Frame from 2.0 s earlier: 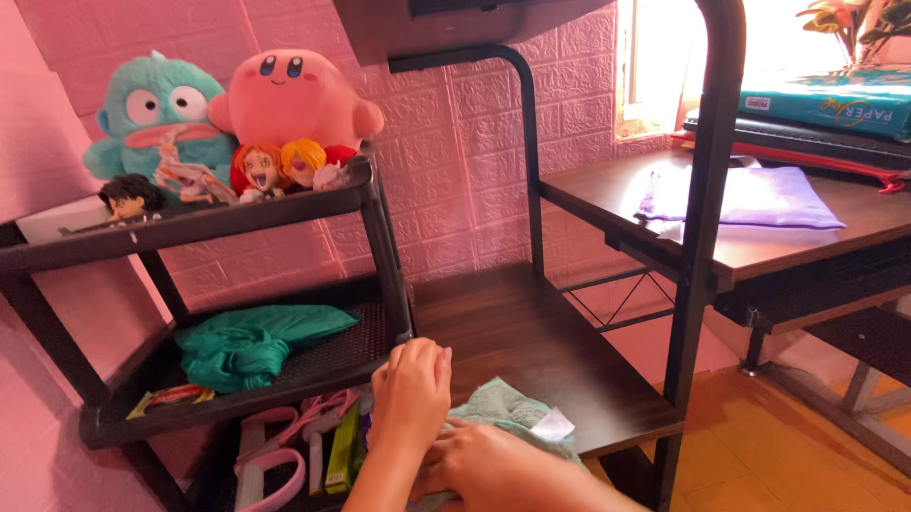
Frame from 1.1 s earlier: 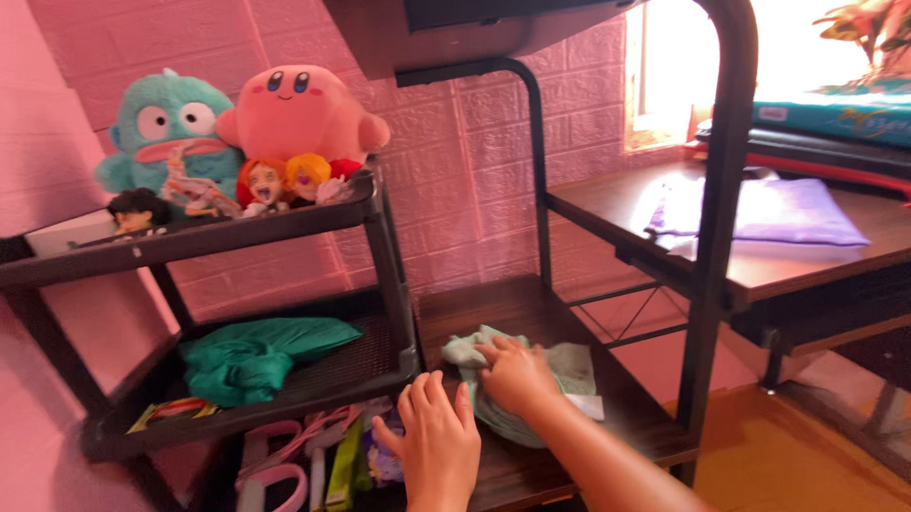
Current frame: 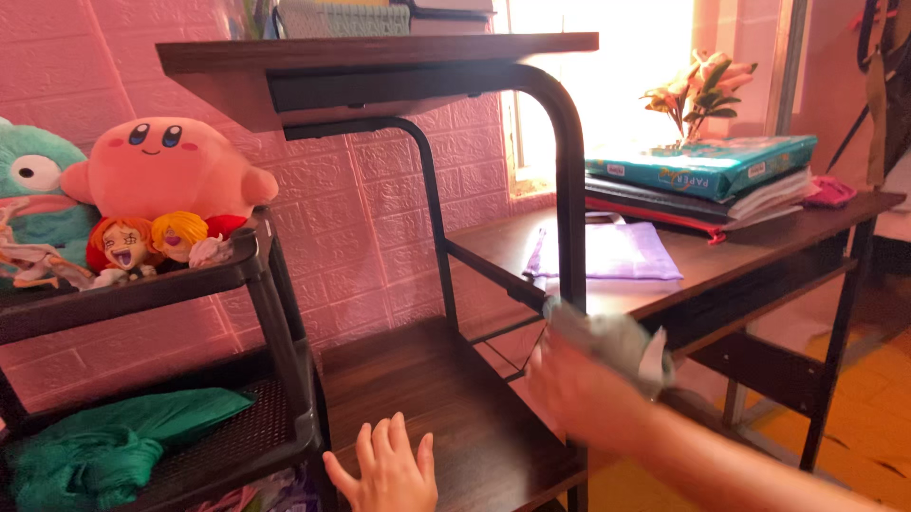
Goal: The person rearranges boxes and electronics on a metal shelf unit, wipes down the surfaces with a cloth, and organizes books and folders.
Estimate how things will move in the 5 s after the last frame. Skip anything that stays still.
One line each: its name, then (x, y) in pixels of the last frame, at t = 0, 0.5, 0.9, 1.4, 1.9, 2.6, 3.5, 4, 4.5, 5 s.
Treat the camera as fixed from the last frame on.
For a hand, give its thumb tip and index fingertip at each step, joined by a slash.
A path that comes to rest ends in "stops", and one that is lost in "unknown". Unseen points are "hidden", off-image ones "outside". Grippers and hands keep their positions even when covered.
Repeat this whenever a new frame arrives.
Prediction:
light green cleaning cloth: (612, 348) (529, 298) (550, 314) (538, 319) (536, 308) (503, 285) (487, 279) (467, 263) (489, 288) (462, 386)
left hand: (425, 440)/(392, 411) (436, 430)/(404, 396) (448, 415)/(412, 385) (454, 414)/(414, 391) (451, 413)/(416, 385) (449, 312)/(420, 274) (406, 311)/(379, 282) (416, 302)/(394, 272) (404, 312)/(382, 281) (387, 339)/(360, 307)
right hand: (555, 401)/(536, 367) (477, 370)/(451, 334) (540, 341)/(531, 319) (506, 338)/(500, 311) (509, 377)/(505, 327) (478, 309)/(478, 276) (448, 324)/(442, 283) (443, 295)/(440, 273) (457, 317)/(458, 315) (440, 397)/(434, 369)

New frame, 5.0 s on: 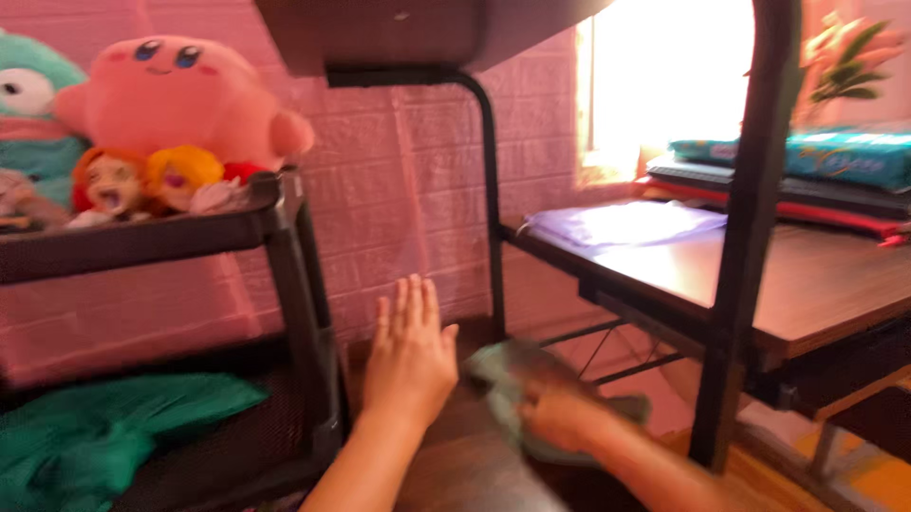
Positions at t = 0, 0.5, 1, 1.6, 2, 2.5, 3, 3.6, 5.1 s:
light green cleaning cloth: (534, 395) (522, 389) (510, 431) (666, 453) (713, 293) outside outside outside (866, 110)
left hand: (450, 324)/(419, 278) (463, 363)/(426, 323) (458, 370)/(410, 337) (550, 262)/(475, 211) outside unknown
right hand: (505, 406)/(497, 368) (473, 427)/(460, 379) outside/(429, 465) (626, 446)/(576, 433) (905, 189)/(689, 94) unknown

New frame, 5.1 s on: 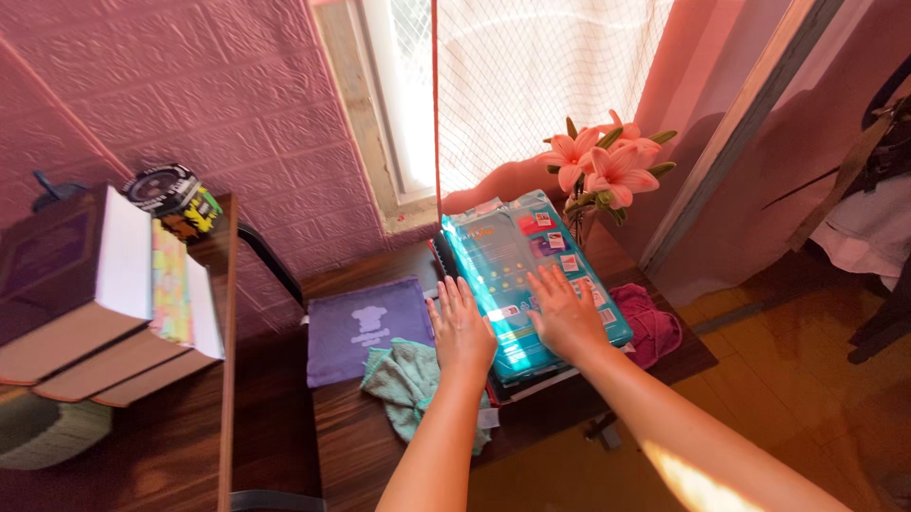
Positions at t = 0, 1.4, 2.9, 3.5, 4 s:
teal ream of paper: (527, 282) (532, 303) outside outside outside
left hand: (485, 318)/(456, 278) (506, 316)/(486, 321) outside outside outside
right hand: (531, 316)/(533, 276) (570, 289)/(575, 295) outside outside outside

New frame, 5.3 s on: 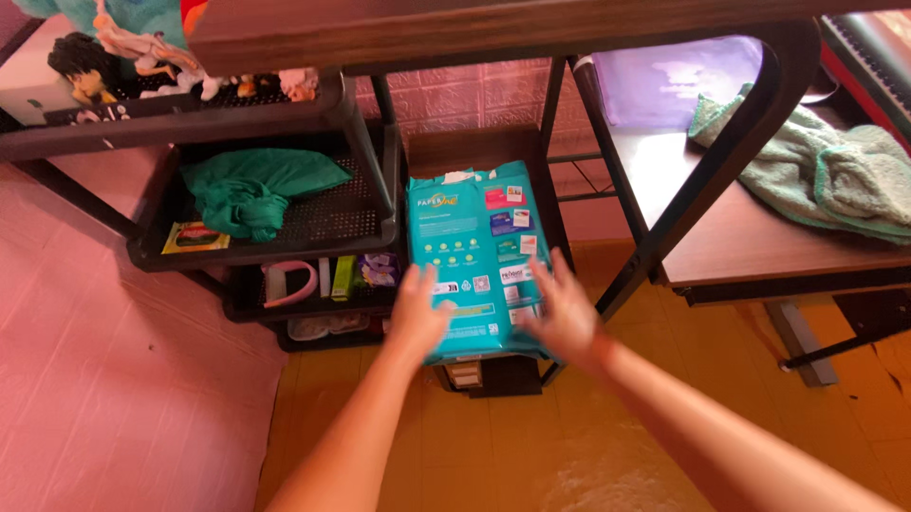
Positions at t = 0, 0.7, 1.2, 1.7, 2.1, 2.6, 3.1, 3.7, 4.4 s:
teal ream of paper: (477, 260) (470, 224) (464, 211) (462, 205) (467, 204) (516, 240) stops
left hand: (450, 306)/(430, 264) (443, 302)/(463, 263) (445, 279)/(459, 243) (441, 274)/(458, 239) (460, 288)/(448, 249) (537, 263)/(493, 214) (658, 287)/(589, 189) (907, 295)/(844, 144) unknown
right hand: (525, 317)/(538, 252) (524, 300)/(501, 270) (524, 278)/(494, 249) (520, 273)/(491, 244) (495, 291)/(498, 245) (543, 280)/(545, 217) (685, 308)/(725, 167) outside unknown

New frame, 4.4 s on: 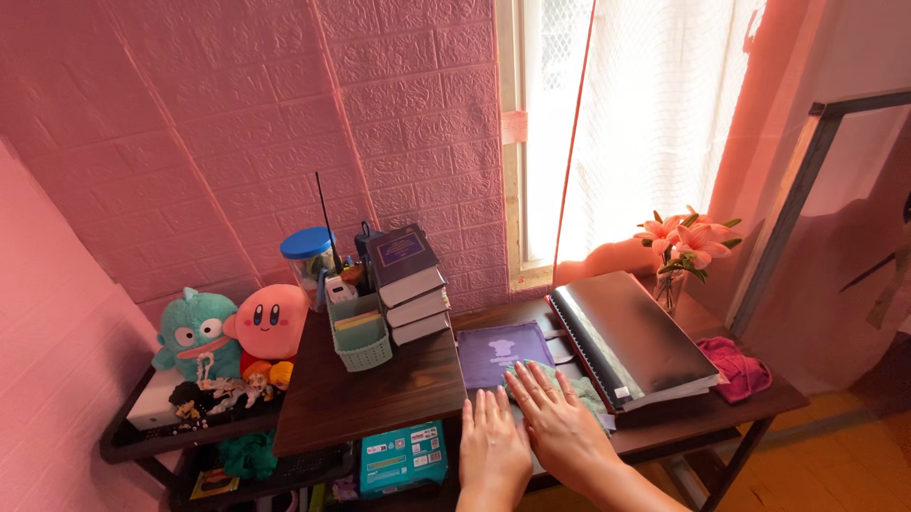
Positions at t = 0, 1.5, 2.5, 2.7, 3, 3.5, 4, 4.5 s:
thick dark book with blue and gold label: (403, 259) (403, 259) (409, 261) (401, 256) (381, 255) (387, 260) (374, 269) (371, 279)
thick dark book with colorful page tabs: (416, 306) (416, 306) (416, 306) (416, 306) (416, 306) (425, 305) (426, 281) (427, 282)
left hand: (522, 421)/(495, 387) (415, 272)/(381, 254) (390, 269)/(394, 287) (379, 258)/(388, 277) (361, 248)/(364, 261) (370, 249)/(367, 268) (357, 259)/(351, 275) (349, 265)/(341, 283)
right hand: (526, 423)/(512, 371) (430, 279)/(434, 244) (434, 263)/(433, 268) (433, 249)/(434, 253) (420, 246)/(418, 246) (434, 284)/(437, 295) (435, 286)/(437, 299) (436, 282)/(438, 288)

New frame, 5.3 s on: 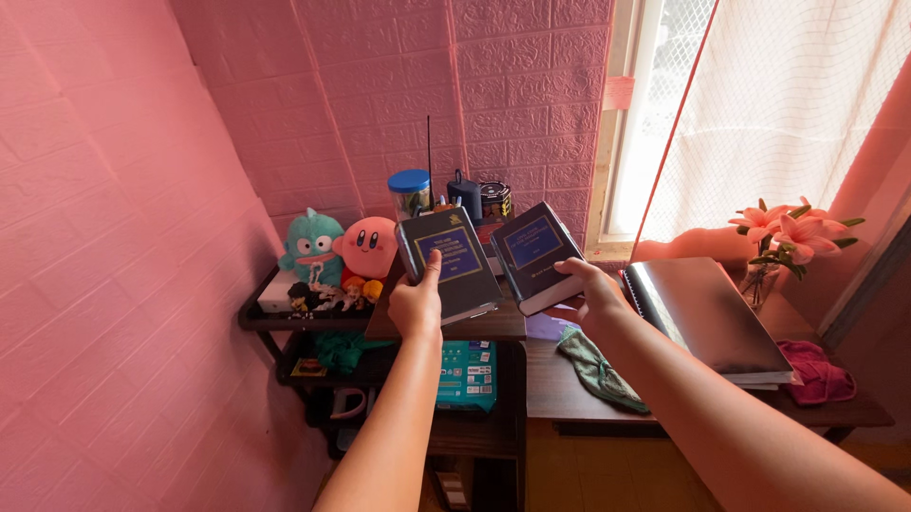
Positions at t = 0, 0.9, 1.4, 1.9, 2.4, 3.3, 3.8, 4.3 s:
thick dark book with blue and gold label: (447, 265) (406, 351) (382, 360) (383, 371) (389, 376) (416, 316) (439, 312) (455, 300)
thick dark book with colorful page tabs: (538, 256) (474, 337) (435, 363) (435, 367) (436, 384) (489, 318) (501, 294) (505, 280)
left hand: (436, 250)/(430, 276) (385, 340)/(391, 359) (392, 364)/(362, 373) (377, 365)/(363, 376) (409, 385)/(377, 394) (420, 313)/(392, 330) (422, 301)/(415, 321) (425, 296)/(436, 309)
right hand: (561, 264)/(560, 270) (507, 361)/(506, 356) (441, 400)/(477, 372) (440, 403)/(477, 376) (440, 424)/(475, 392) (494, 351)/(525, 329) (510, 309)/(520, 324) (495, 290)/(501, 293)

